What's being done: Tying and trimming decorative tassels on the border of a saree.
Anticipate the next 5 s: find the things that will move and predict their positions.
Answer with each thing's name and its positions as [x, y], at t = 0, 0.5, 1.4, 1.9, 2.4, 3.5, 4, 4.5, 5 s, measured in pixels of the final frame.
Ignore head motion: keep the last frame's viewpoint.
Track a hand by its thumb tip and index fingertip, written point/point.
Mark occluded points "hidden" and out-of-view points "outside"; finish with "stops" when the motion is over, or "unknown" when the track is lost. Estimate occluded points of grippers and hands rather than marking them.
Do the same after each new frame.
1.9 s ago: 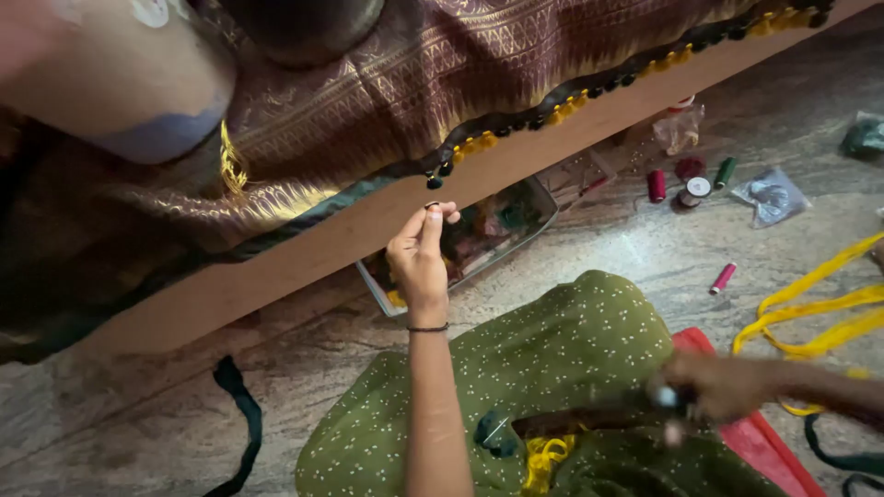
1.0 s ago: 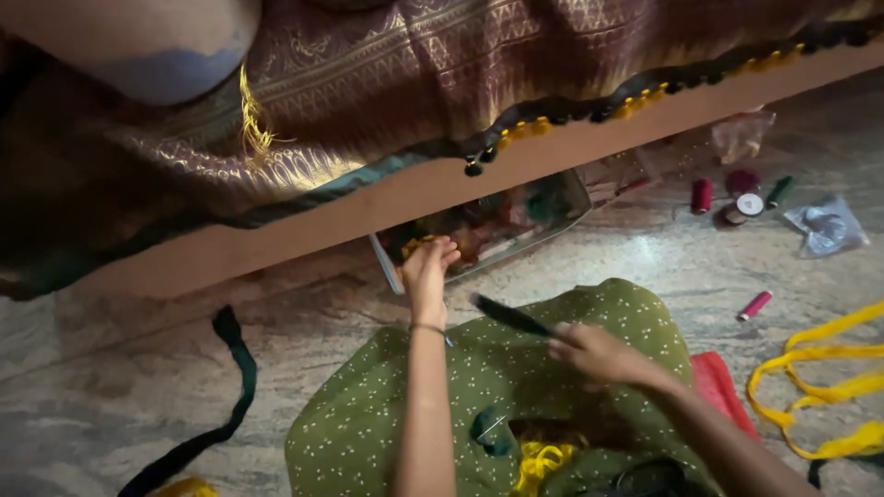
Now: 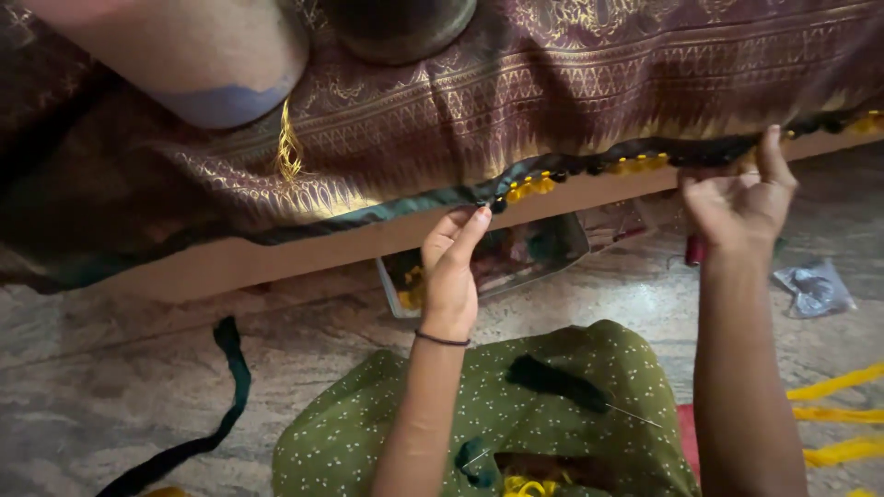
dark green thread bundle with needle: [557, 382] [557, 382] [557, 382] [559, 380] [496, 268] [489, 263] [489, 266] [490, 263] [480, 244]
maroon and gold saree with tassels: [456, 124] [474, 120] [492, 105] [465, 113] [475, 119] [469, 123] [465, 123] [463, 114] [452, 131]
left hand: [480, 216]/[483, 211] [507, 211]/[500, 205] [454, 200]/[508, 196] [462, 203]/[461, 213] [472, 208]/[473, 218] [465, 211]/[472, 223] [473, 215]/[484, 223] [468, 208]/[477, 218] [465, 217]/[469, 218]
right hand: [777, 127]/[747, 117] outside/[879, 90] [650, 403]/[646, 401] [622, 413]/[623, 413] [500, 234]/[495, 229] [494, 225]/[492, 223] [494, 225]/[489, 219] [494, 220]/[497, 215] [484, 188]/[487, 179]

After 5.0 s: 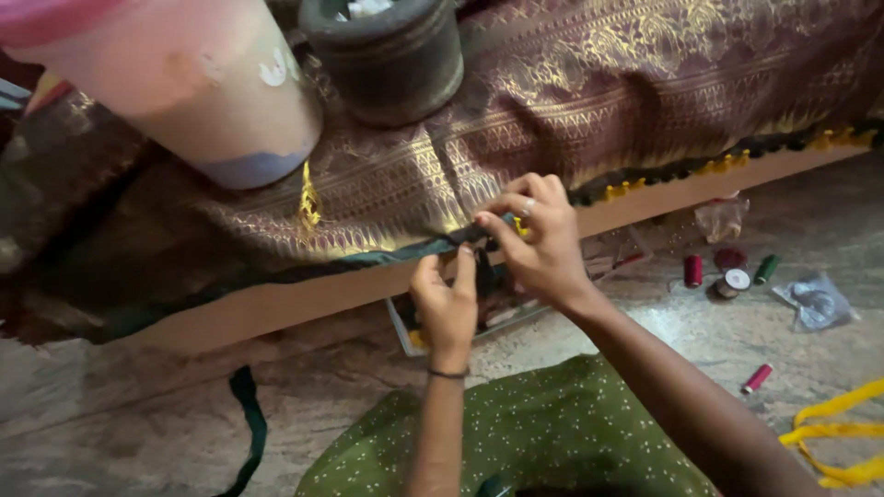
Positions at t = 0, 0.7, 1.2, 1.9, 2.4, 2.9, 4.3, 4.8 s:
dark green thread bundle with needle: [482, 273] [465, 268] [471, 244] [473, 251] [479, 197] [489, 170] [487, 277] [486, 269]
left hand: [466, 249]/[470, 249] [464, 259]/[447, 240] [462, 248]/[464, 237] [464, 252]/[473, 251] [453, 257]/[475, 238] [475, 251]/[478, 234] [476, 269]/[462, 273] [478, 251]/[489, 260]
right hand: [482, 221]/[484, 213] [487, 222]/[488, 216] [463, 219]/[457, 214] [467, 211]/[462, 207] [508, 80]/[498, 84] [521, 30]/[510, 27] [475, 250]/[471, 262] [487, 269]/[477, 277]

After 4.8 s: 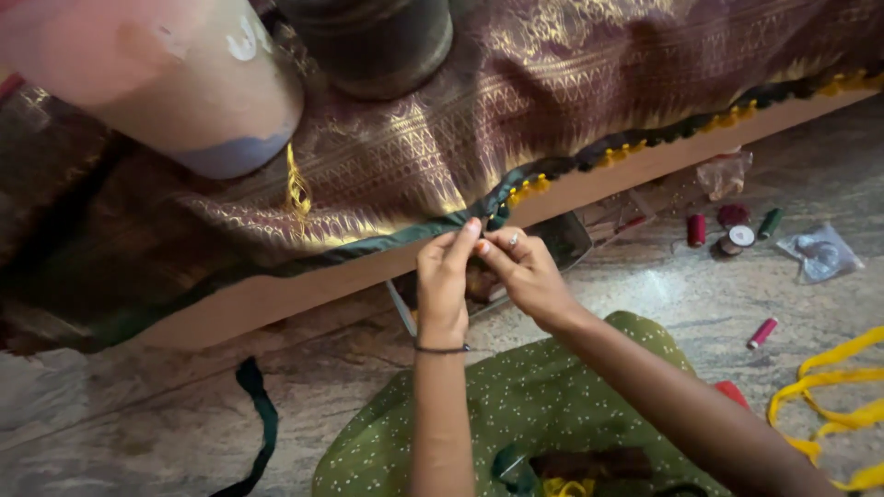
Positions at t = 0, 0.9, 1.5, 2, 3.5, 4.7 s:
dark green thread bundle with needle: [481, 246] [488, 264] [480, 266] [480, 269] [491, 266] [486, 279]
dark brown comb: [590, 465] [568, 458] [546, 454] [529, 263] [552, 294] [533, 448]
right hand: [481, 246]/[472, 255] [586, 450]/[585, 437] [586, 422]/[556, 419] [545, 282]/[535, 254] [552, 298]/[551, 303] [480, 247]/[466, 254]

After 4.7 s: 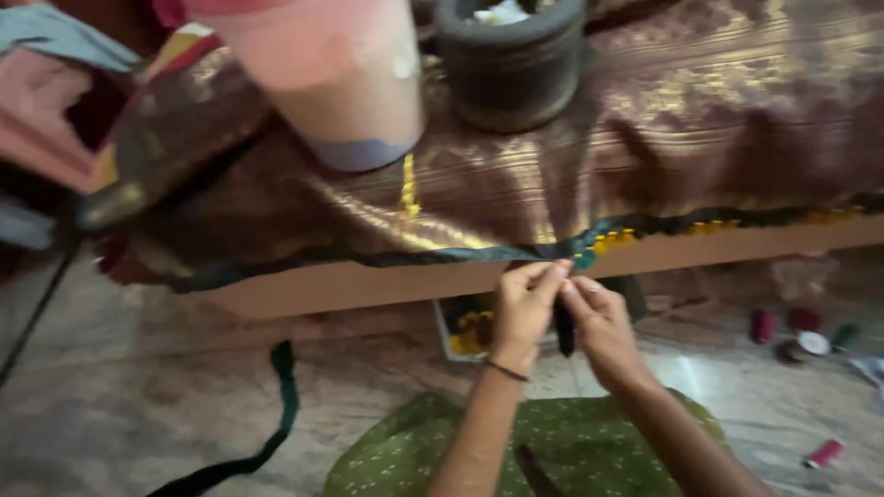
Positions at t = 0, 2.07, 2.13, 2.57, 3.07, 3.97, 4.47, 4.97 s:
dark green thread bundle with needle: [564, 318] [568, 295] [567, 295] [568, 297] [564, 286] hidden hidden [550, 278]
maroon and gold saree with tassels: [539, 179] [563, 178] [561, 175] [564, 180] [561, 177] [558, 169] [537, 184] [542, 184]
thin gold thread strand: hidden [667, 392] [667, 391] [606, 276] [576, 265] [557, 269] [546, 277] [554, 280]
left hand: [563, 268]/[571, 268] [568, 270]/[561, 266] [566, 268]/[558, 265] [568, 270]/[561, 274] [572, 271]/[570, 270] [560, 282]/[561, 279] [548, 283]/[541, 283] [549, 285]/[559, 286]
right hand: [565, 285]/[548, 289] outside outside outside unknown

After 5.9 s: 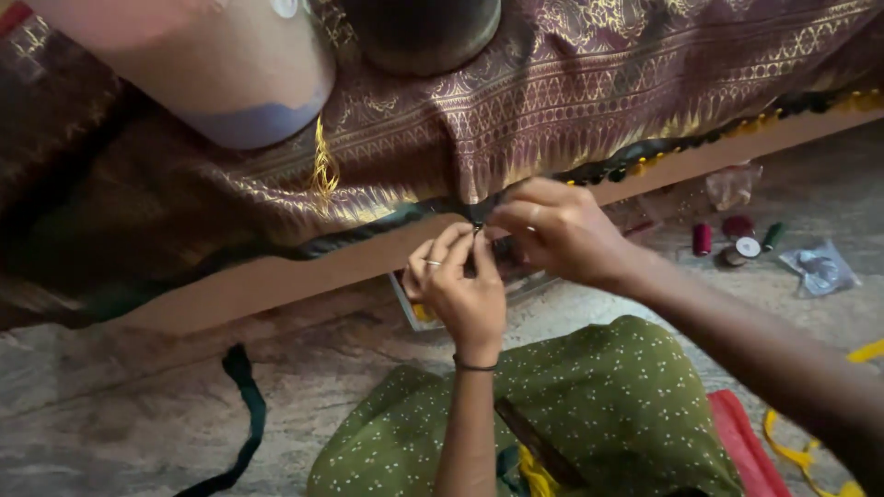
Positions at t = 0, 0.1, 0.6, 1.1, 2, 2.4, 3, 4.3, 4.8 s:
dark green thread bundle with needle: [475, 242] [483, 233] [480, 234] [477, 234] [501, 259] [504, 255] [518, 256] [503, 257] [503, 257]
thin gold thread strand: [481, 226] [489, 231] [472, 227] [484, 232] [505, 237] [503, 225] [512, 228] [502, 233] [490, 228]
left hand: [484, 235]/[482, 231] [486, 237]/[487, 234] [479, 236]/[479, 232] [482, 239]/[486, 239] [492, 234]/[490, 246] [501, 230]/[495, 242] [523, 247]/[520, 227] [492, 227]/[495, 231] [476, 222]/[479, 233]
right hand: [502, 236]/[485, 228] [505, 238]/[499, 227] [493, 218]/[471, 209] [504, 243]/[490, 230] [521, 243]/[515, 235] [515, 223]/[508, 222] [514, 218]/[512, 224] [510, 241]/[512, 218] [513, 232]/[515, 234]

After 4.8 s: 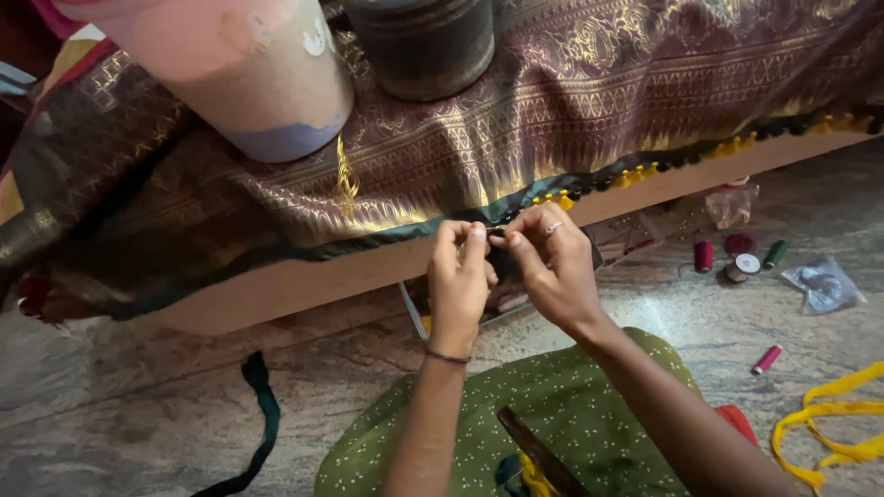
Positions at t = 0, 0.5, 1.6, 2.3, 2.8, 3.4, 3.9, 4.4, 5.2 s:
large black-handled scissors: outside outside outside outside outside outside [662, 352] [645, 340] [662, 329]
thin gold thread strand: [495, 232] [498, 234] [505, 237] [524, 223] [509, 234] [497, 235] [492, 236] [485, 239] [481, 230]
left hand: [482, 227]/[485, 237] [492, 238]/[490, 234] [485, 238]/[483, 243] [518, 221]/[515, 244] [522, 253]/[488, 221] [488, 244]/[487, 242] [475, 245]/[478, 245] [478, 246]/[481, 249] [472, 239]/[471, 236]
right hand: [515, 234]/[516, 236] [511, 233]/[507, 226] [522, 238]/[520, 238] [537, 215]/[536, 216] [607, 416]/[610, 418] outside [659, 398]/[666, 401] [631, 372]/[658, 386] [650, 366]/[672, 377]

